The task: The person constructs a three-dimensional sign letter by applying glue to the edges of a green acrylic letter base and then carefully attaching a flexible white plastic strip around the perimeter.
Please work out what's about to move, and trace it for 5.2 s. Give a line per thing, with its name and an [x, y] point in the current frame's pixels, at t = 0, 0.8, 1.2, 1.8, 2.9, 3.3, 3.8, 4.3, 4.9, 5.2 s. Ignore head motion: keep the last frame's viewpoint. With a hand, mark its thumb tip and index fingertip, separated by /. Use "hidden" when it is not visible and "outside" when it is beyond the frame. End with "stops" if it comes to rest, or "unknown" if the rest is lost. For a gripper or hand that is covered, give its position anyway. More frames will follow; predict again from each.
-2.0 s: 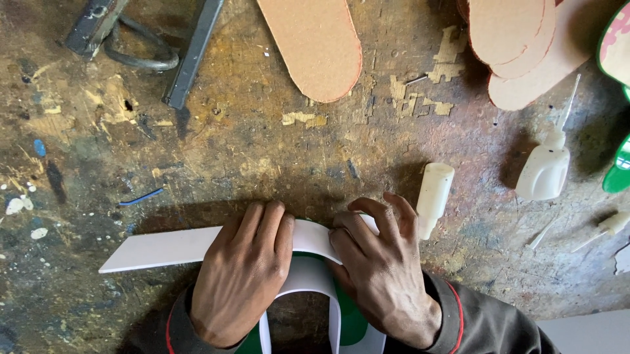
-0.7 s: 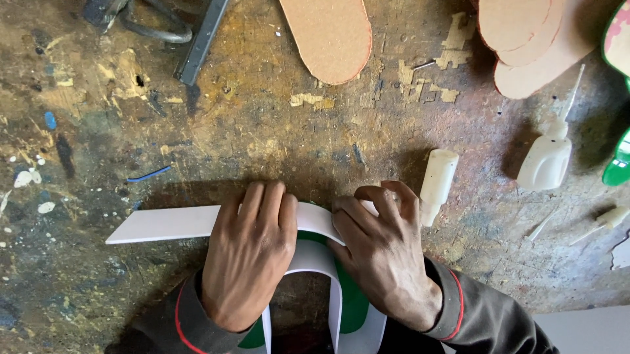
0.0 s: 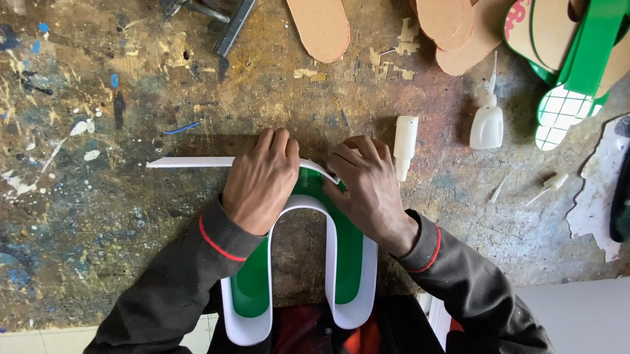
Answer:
flexible white plastic strip: [228, 162] [229, 163] [229, 165] [239, 151] [236, 156] [232, 161] [230, 165] [232, 170] [234, 161] [233, 164]
left hand: [279, 159]/[285, 159] [277, 158]/[283, 158] [279, 158]/[284, 155] [280, 159]/[285, 164] [286, 150]/[287, 167] [282, 160]/[284, 159] [283, 168]/[288, 148] [286, 166]/[287, 150] [281, 173]/[289, 153] [280, 170]/[289, 154]
right hand: [328, 180]/[334, 176] [358, 188]/[377, 173] [340, 192]/[349, 178] [341, 167]/[355, 156] [319, 170]/[337, 165] [330, 174]/[333, 172] [331, 181]/[336, 180] [332, 182]/[334, 182] [329, 179]/[333, 178] [330, 177]/[331, 177]

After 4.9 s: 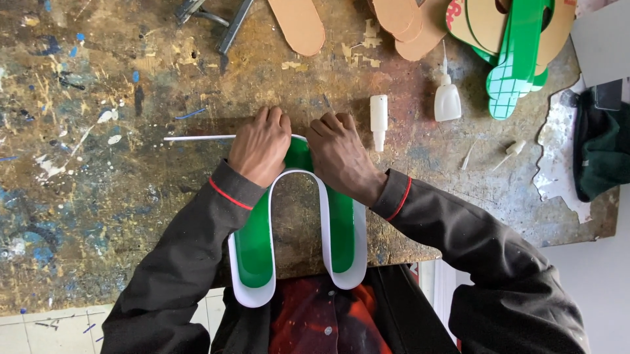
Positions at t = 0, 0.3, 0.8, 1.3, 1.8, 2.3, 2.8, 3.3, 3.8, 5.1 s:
flexible white plastic strip: [232, 137] [232, 138] [232, 139] [231, 138] [233, 139] [239, 123] [239, 130] [234, 139] [237, 138] [264, 136]
left hand: [273, 150]/[279, 130] [271, 145]/[278, 130] [271, 147]/[278, 132] [275, 147]/[277, 127] [278, 134]/[278, 133] [278, 130]/[281, 132] [276, 127]/[280, 135] [280, 137]/[279, 139] [277, 143]/[283, 132] [256, 148]/[246, 152]
right hand: [313, 146]/[316, 145] [314, 145]/[315, 145] [316, 145]/[313, 144] [318, 142]/[313, 146] [310, 144]/[317, 127] [316, 135]/[328, 120] [310, 142]/[323, 135] [313, 142]/[320, 143] [299, 141]/[306, 135] [297, 120]/[300, 121]

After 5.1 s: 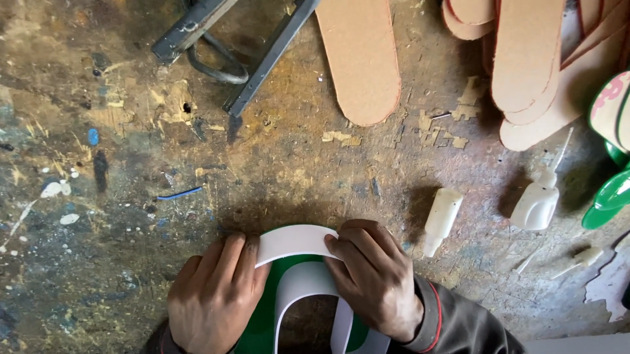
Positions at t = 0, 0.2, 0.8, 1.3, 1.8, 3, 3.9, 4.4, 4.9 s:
flexible white plastic strip: [276, 245] [274, 245] [274, 243] [274, 243] [273, 243] [277, 245] [274, 222] [272, 226] [273, 228]
glue bottle with long nozzle: [535, 204] [535, 204] [535, 204] [535, 204] [535, 204] [535, 204] [517, 313] [338, 299] [329, 283]
left hand: [262, 245]/[248, 252] [264, 249]/[250, 254] [253, 245]/[256, 233] [251, 240]/[256, 234] [261, 238]/[257, 232] [249, 252]/[256, 246] [254, 226]/[249, 231] [249, 235]/[247, 238] [249, 233]/[247, 231]
right hand: [326, 242]/[331, 244] [325, 243]/[331, 242] [322, 241]/[330, 242] [321, 241]/[329, 241] [328, 234]/[321, 227] [317, 261]/[326, 249] outside/[548, 353] outside/[348, 337] [309, 348]/[334, 324]

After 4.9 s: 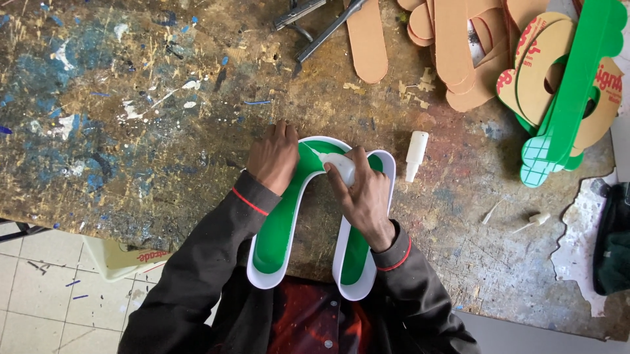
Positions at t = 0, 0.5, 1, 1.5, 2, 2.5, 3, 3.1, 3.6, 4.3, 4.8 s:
green acrylic letter n with white sides: [313, 160] [313, 160] [313, 160] [313, 160] [313, 160] [313, 160] [313, 160] [313, 160] [329, 171] [350, 148] [345, 147]
flexible white plastic strip: [305, 140] [306, 139] [306, 138] [305, 138] [306, 139] [306, 139] [304, 138] [304, 139] [317, 143] [341, 121] [342, 118]
glue bottle with long nozzle: [340, 167] [342, 168] [344, 169] [358, 174] [346, 170] [377, 195] [414, 89] stops
left hand: [289, 140]/[288, 139] [290, 137]/[288, 139] [290, 138]/[288, 141] [290, 141]/[288, 141] [290, 138]/[288, 140] [287, 139]/[287, 141] [287, 137]/[286, 138] [288, 139]/[287, 139] [303, 137]/[303, 139] [330, 113]/[328, 115] [333, 113]/[333, 110]
right hand: [328, 167]/[344, 164] [331, 167]/[345, 164] [334, 169]/[349, 165] [349, 170]/[365, 171] [335, 169]/[353, 167] [368, 193]/[382, 188] [385, 172]/[401, 178] [372, 212]/[391, 212] [345, 264]/[345, 248] [357, 224]/[360, 207] [302, 286]/[311, 257]

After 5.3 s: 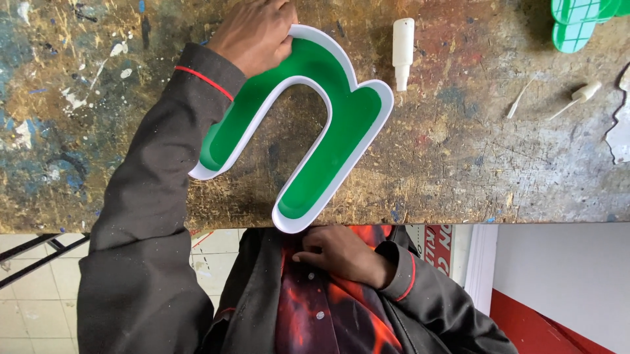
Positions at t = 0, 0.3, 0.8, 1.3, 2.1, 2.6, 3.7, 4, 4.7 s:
green acrylic letter n with white sides: [315, 67] [317, 66] [317, 66] [327, 79] [320, 23] [320, 23] [321, 9] stops
flexible white plastic strip: [299, 31] [300, 31] [300, 34] [310, 62] [312, 64] [314, 64] [314, 53] stops
left hand: [283, 31]/[283, 28] [288, 31]/[281, 32] [285, 33]/[284, 28] [298, 57]/[295, 56] [304, 40]/[303, 36] [305, 36]/[302, 38] [302, 32]/[302, 32] [303, 39]/[300, 40] [302, 42]/[300, 43]
right hand: [294, 259]/[317, 259] [303, 231]/[307, 218] [323, 248]/[309, 243] [308, 210]/[317, 211] [318, 93]/[335, 90] [320, 93]/[335, 92] [321, 77]/[334, 76] [320, 70]/[333, 73] [319, 60]/[331, 65]

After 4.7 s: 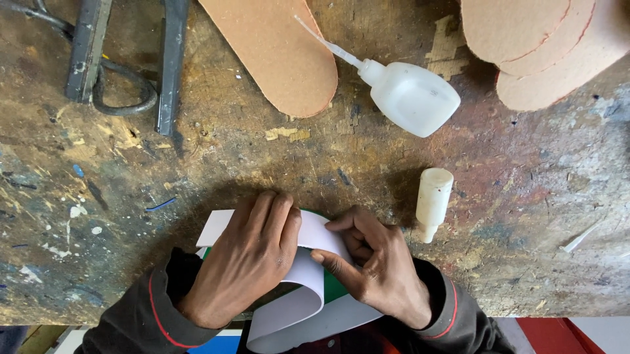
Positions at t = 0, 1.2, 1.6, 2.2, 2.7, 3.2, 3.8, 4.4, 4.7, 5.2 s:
green acrylic letter n with white sides: [310, 264] [273, 260] [273, 256] [275, 255] [275, 255] [273, 254] [275, 253] [272, 255] [288, 265] [297, 254]
flexible white plastic strip: [308, 229] [254, 227] [254, 229] [255, 230] [257, 231] [255, 231] [255, 229] [253, 230] [255, 234] [257, 225]
glue bottle with long nozzle: [413, 97] [413, 97] [413, 97] [413, 97] [413, 97] [413, 97] [413, 97] [413, 97] [413, 97] [407, 115]
left hand: [290, 221]/[289, 212] [232, 269]/[237, 227] [230, 228]/[235, 215] [228, 232]/[240, 220] [236, 230]/[242, 221] [240, 227]/[240, 223] [231, 231]/[240, 217] [239, 226]/[238, 225] [238, 237]/[239, 249] [238, 231]/[239, 237]
right hand: [314, 255]/[332, 238] [295, 250]/[323, 221] [294, 249]/[316, 209] [296, 248]/[324, 240] [296, 252]/[324, 243] [298, 252]/[326, 241] [297, 251]/[325, 240] [295, 250]/[321, 241] [351, 290]/[359, 244] [371, 174]/[430, 158]

